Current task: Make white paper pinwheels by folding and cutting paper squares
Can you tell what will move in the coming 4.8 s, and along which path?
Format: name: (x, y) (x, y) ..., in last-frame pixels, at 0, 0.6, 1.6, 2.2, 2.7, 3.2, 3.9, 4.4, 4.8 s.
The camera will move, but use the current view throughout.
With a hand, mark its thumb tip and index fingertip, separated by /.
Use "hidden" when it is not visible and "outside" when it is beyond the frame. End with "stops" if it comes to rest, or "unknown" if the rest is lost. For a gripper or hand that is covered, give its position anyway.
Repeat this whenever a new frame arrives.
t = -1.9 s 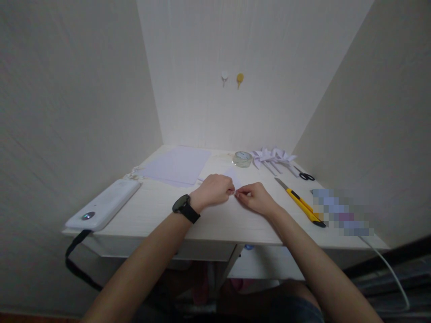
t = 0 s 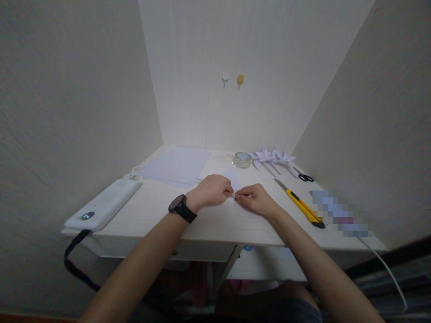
thin rolled white paper stick: (231, 194) (228, 190) (228, 188) (229, 190) (231, 189) (235, 187) (227, 188) (205, 189) (226, 201)
yellow utility knife: (301, 205) (301, 205) (301, 205) (301, 205) (301, 205) (301, 205) (301, 205) (301, 203) (299, 195)
left hand: (228, 192)/(230, 196) (232, 192)/(233, 193) (233, 190)/(232, 192) (235, 194)/(234, 196) (235, 192)/(236, 194) (237, 191)/(239, 189) (234, 195)/(236, 191) (239, 201)/(238, 205) (238, 192)/(240, 192)
right hand: (239, 197)/(236, 203) (239, 191)/(237, 195) (236, 191)/(237, 192) (235, 193)/(237, 193) (237, 191)/(237, 193) (240, 190)/(240, 191) (258, 190)/(263, 199) (298, 207)/(305, 208) (302, 202)/(304, 198)

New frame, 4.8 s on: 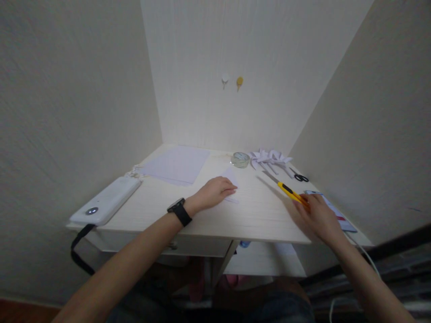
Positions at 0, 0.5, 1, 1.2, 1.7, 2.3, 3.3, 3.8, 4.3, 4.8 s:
yellow utility knife: (293, 194) (273, 186) (265, 162) (274, 182) (280, 189) stops
left hand: (235, 191)/(237, 191) (236, 185)/(231, 189) (231, 175)/(229, 178) (238, 183)/(235, 188) (232, 200)/(235, 198) (231, 200)/(234, 205) (230, 200)/(234, 205) (230, 200)/(234, 204) (229, 199)/(230, 198) (227, 201)/(225, 201)
right hand: (295, 201)/(298, 197) (284, 193)/(282, 175) (268, 180)/(266, 170) (256, 180)/(253, 174) (254, 193)/(256, 189) (248, 194)/(251, 192) (247, 197)/(249, 194) stops

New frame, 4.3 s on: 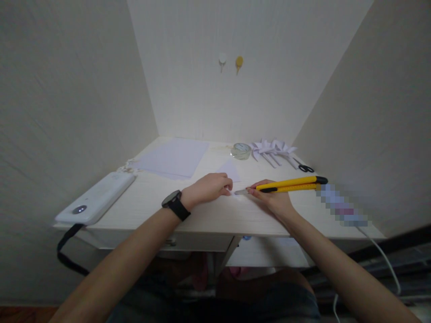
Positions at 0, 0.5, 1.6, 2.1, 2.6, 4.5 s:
thin rolled white paper stick: (230, 192) (229, 192) (222, 186) (222, 186) (222, 187) (229, 192)

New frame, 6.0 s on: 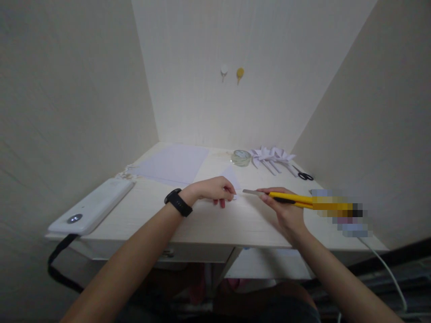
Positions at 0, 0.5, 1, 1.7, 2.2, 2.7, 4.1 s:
thin rolled white paper stick: (222, 199) (220, 201) (220, 201) (220, 205) (218, 202) (225, 191) hidden
yellow utility knife: (302, 201) (297, 211) (297, 212) (298, 225) (297, 213) (300, 188) (291, 184)
left hand: (233, 200)/(234, 201) (233, 203)/(233, 205) (234, 204)/(233, 207) (231, 208)/(233, 211) (233, 205)/(235, 207) (234, 200)/(236, 199) (220, 164)/(222, 164)
right hand: (261, 195)/(263, 192) (252, 205)/(252, 202) (251, 207)/(251, 205) (251, 216)/(246, 216) (252, 207)/(251, 206) (274, 185)/(275, 184) (273, 180)/(273, 185)

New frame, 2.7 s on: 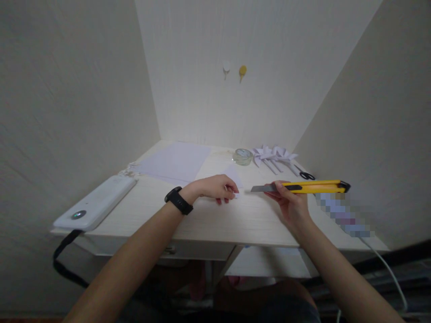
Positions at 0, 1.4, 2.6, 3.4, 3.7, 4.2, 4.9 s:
thin rolled white paper stick: (226, 189) hidden (220, 168) (217, 169) (215, 171) (214, 170) hidden
yellow utility knife: (302, 188) (321, 182) (313, 194) (295, 186) (292, 190) (292, 191) (295, 199)
folded white paper square: (232, 173) (232, 173) (232, 173) (232, 173) (232, 173) (232, 173) (227, 184)
left hand: (235, 199)/(237, 198) (222, 163)/(224, 163) (250, 196)/(240, 201) (213, 169)/(207, 172) (212, 172)/(210, 174) (211, 171)/(211, 174) (224, 179)/(220, 180)
right hand: (275, 185)/(277, 183) (274, 180)/(274, 184) (301, 189)/(301, 178) (282, 190)/(287, 192) (282, 191)/(288, 195) (282, 190)/(289, 195) (230, 190)/(239, 179)

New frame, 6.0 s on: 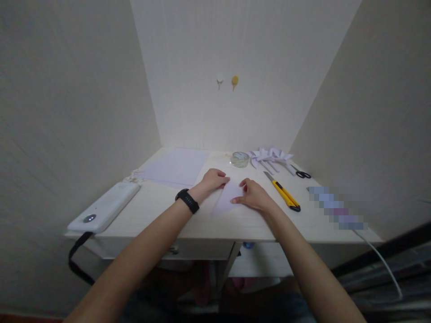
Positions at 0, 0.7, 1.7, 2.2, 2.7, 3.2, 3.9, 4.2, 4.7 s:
folded white paper square: (228, 197) (227, 208) (224, 204) (238, 193) (262, 181) (242, 181) (234, 170) (238, 174) (231, 173)
right hand: (232, 201)/(240, 187) (242, 191)/(244, 193) (255, 183)/(252, 183) (251, 171)/(255, 174) (280, 163)/(284, 164) (253, 160)/(256, 165) (238, 176)/(242, 182) (242, 174)/(246, 181) (242, 177)/(248, 179)

